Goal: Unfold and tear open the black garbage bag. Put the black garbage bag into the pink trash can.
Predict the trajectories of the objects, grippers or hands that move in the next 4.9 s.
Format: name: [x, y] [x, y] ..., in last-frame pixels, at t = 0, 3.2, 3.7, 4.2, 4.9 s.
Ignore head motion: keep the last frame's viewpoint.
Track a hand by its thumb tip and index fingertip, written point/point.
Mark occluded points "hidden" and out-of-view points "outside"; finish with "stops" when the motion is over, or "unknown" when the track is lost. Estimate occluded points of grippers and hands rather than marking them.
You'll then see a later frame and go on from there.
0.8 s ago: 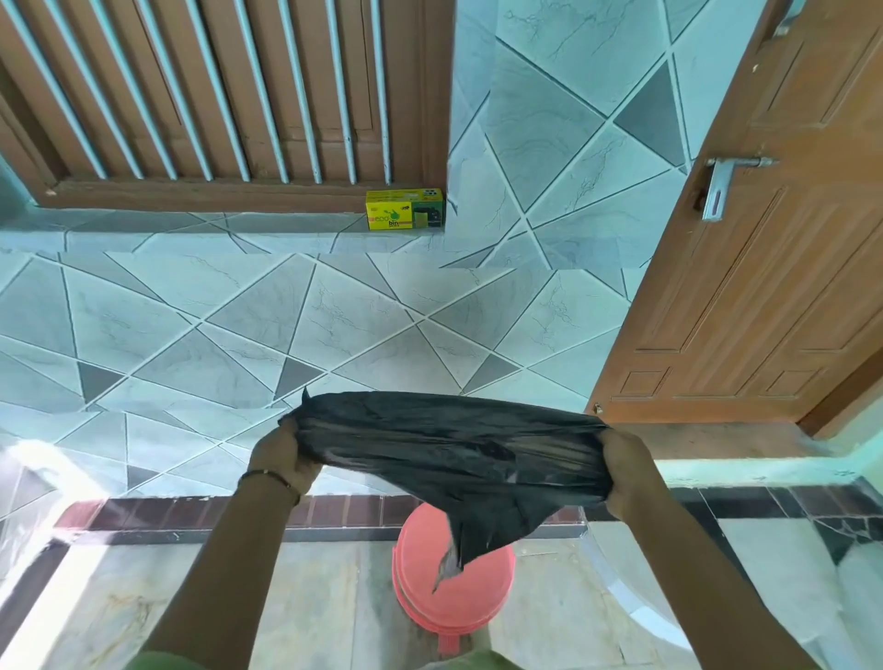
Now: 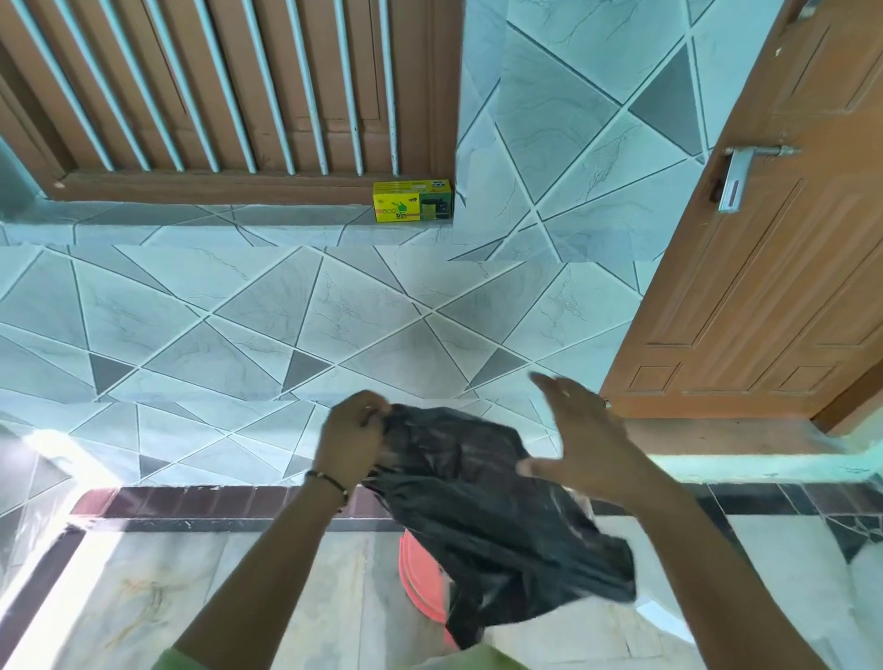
black garbage bag: [486, 514] hidden hidden [433, 484] [501, 543]

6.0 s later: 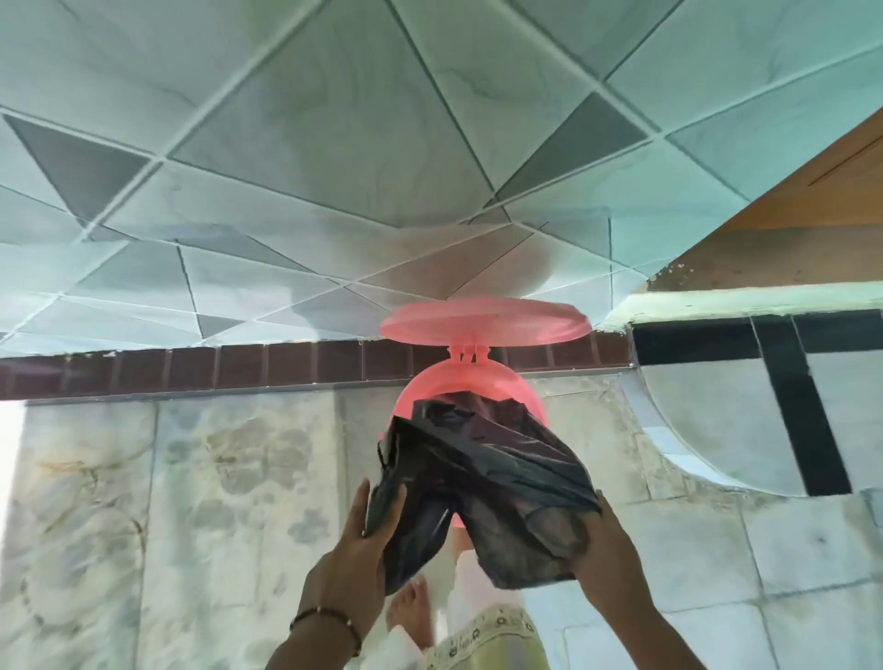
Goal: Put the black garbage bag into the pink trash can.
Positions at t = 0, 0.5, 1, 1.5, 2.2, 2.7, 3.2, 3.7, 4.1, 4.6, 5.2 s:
black garbage bag: [480, 477] [447, 468] [448, 485] [469, 468] [473, 461] [463, 457] [468, 441] stops
left hand: [376, 549]/[395, 472] [387, 501]/[355, 468] [381, 541]/[396, 521] [379, 457]/[356, 441] [391, 493]/[371, 457] [356, 445]/[358, 440] [390, 404]/[380, 373] [422, 352]/[411, 338] [384, 383]/[393, 400] [386, 485]/[414, 487] [358, 460]/[358, 471]
right hand: [566, 535]/[563, 505] [568, 507]/[550, 472] [549, 531]/[544, 524] [551, 438]/[551, 432] [554, 435]/[549, 434] [550, 428]/[533, 434] [533, 388]/[519, 397] [497, 354]/[491, 359] [535, 394]/[530, 414] [563, 476]/[531, 476] [578, 443]/[560, 448]

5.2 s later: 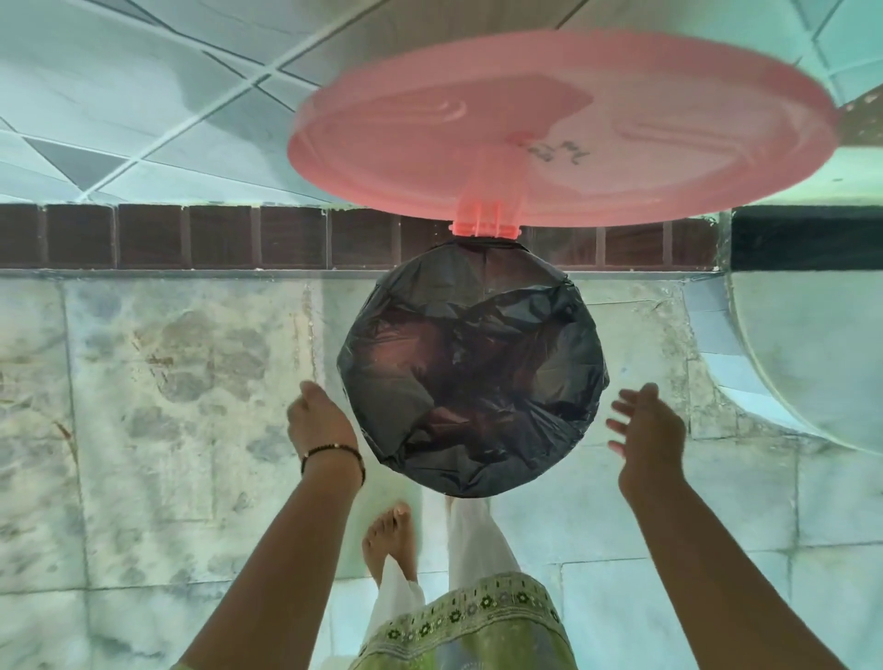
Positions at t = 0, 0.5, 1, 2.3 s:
pink pedal trash can with lid: [476, 352] [480, 356] [478, 390] [463, 382]
left hand: [300, 391]/[307, 401] [244, 225]/[324, 199] [364, 411]/[342, 360] [368, 431]/[343, 373]
right hand: [644, 388]/[612, 389] [752, 232]/[683, 225] [600, 410]/[602, 363] [562, 411]/[579, 369]

